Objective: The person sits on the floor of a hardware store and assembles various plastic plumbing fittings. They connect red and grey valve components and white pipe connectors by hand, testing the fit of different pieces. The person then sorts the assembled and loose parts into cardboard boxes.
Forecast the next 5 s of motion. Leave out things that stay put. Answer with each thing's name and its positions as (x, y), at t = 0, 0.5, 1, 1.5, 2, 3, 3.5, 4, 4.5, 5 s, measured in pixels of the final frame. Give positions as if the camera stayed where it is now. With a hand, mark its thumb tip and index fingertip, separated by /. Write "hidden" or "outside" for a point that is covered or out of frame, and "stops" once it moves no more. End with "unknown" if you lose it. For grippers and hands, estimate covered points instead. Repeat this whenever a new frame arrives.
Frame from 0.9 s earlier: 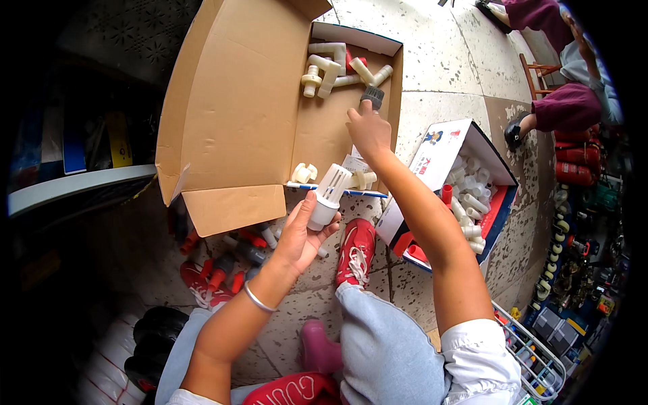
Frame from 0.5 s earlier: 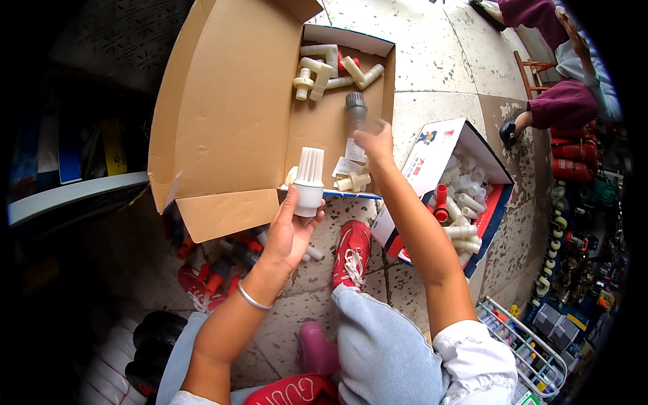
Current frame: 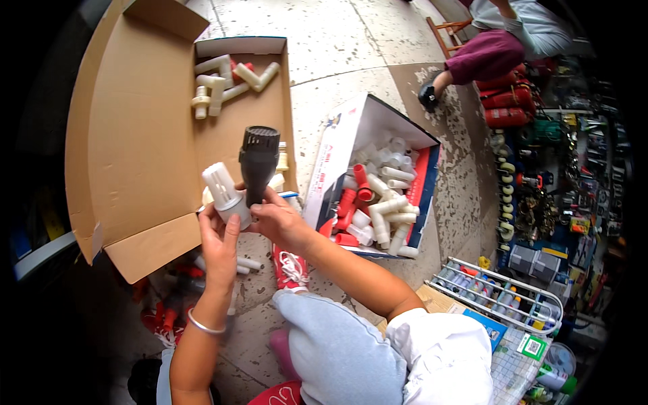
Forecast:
white slotted foot valve: (227, 195) (409, 174) (410, 192) stops
dark grey foot valve: (258, 162) (441, 164) (414, 153) stops
cream threaded straight connector: (200, 102) (200, 102) (200, 102) (200, 102) (200, 102) (200, 114) (241, 173) (272, 144) (240, 166) (238, 203)
translucent white elbow fitting: (215, 90) (215, 90) (215, 90) (224, 86) (250, 111) stops
left hand: (232, 215)/(221, 200) (244, 236)/(231, 205) (226, 231)/(223, 203) (228, 231)/(224, 204) (229, 230)/(225, 203) (228, 230)/(224, 203) (234, 230)/(231, 202) (215, 342)/(207, 329) outside outside
right hand: (254, 207)/(238, 184) (428, 191)/(426, 171) (275, 158)/(271, 133) (247, 111)/(230, 101) (275, 170)/(273, 160) (226, 131)/(212, 124) (271, 183)/(262, 181) (274, 153)/(274, 143) (229, 162)/(235, 153) (217, 172)/(210, 134)

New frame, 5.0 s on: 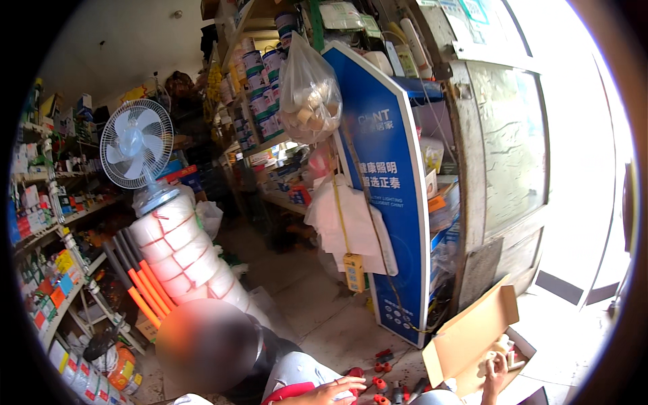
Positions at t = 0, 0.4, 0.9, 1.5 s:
cream threaded straight connector: (496, 357) outside (380, 367) (445, 342)
cream flanged connector: hidden hidden (411, 376) (429, 374)
left hand: (358, 396)/(368, 382) outside/(409, 393) (401, 372)/(420, 369) (417, 372)/(423, 371)
right hand: (488, 361)/(496, 352) outside (417, 367)/(423, 364) (436, 369)/(442, 369)

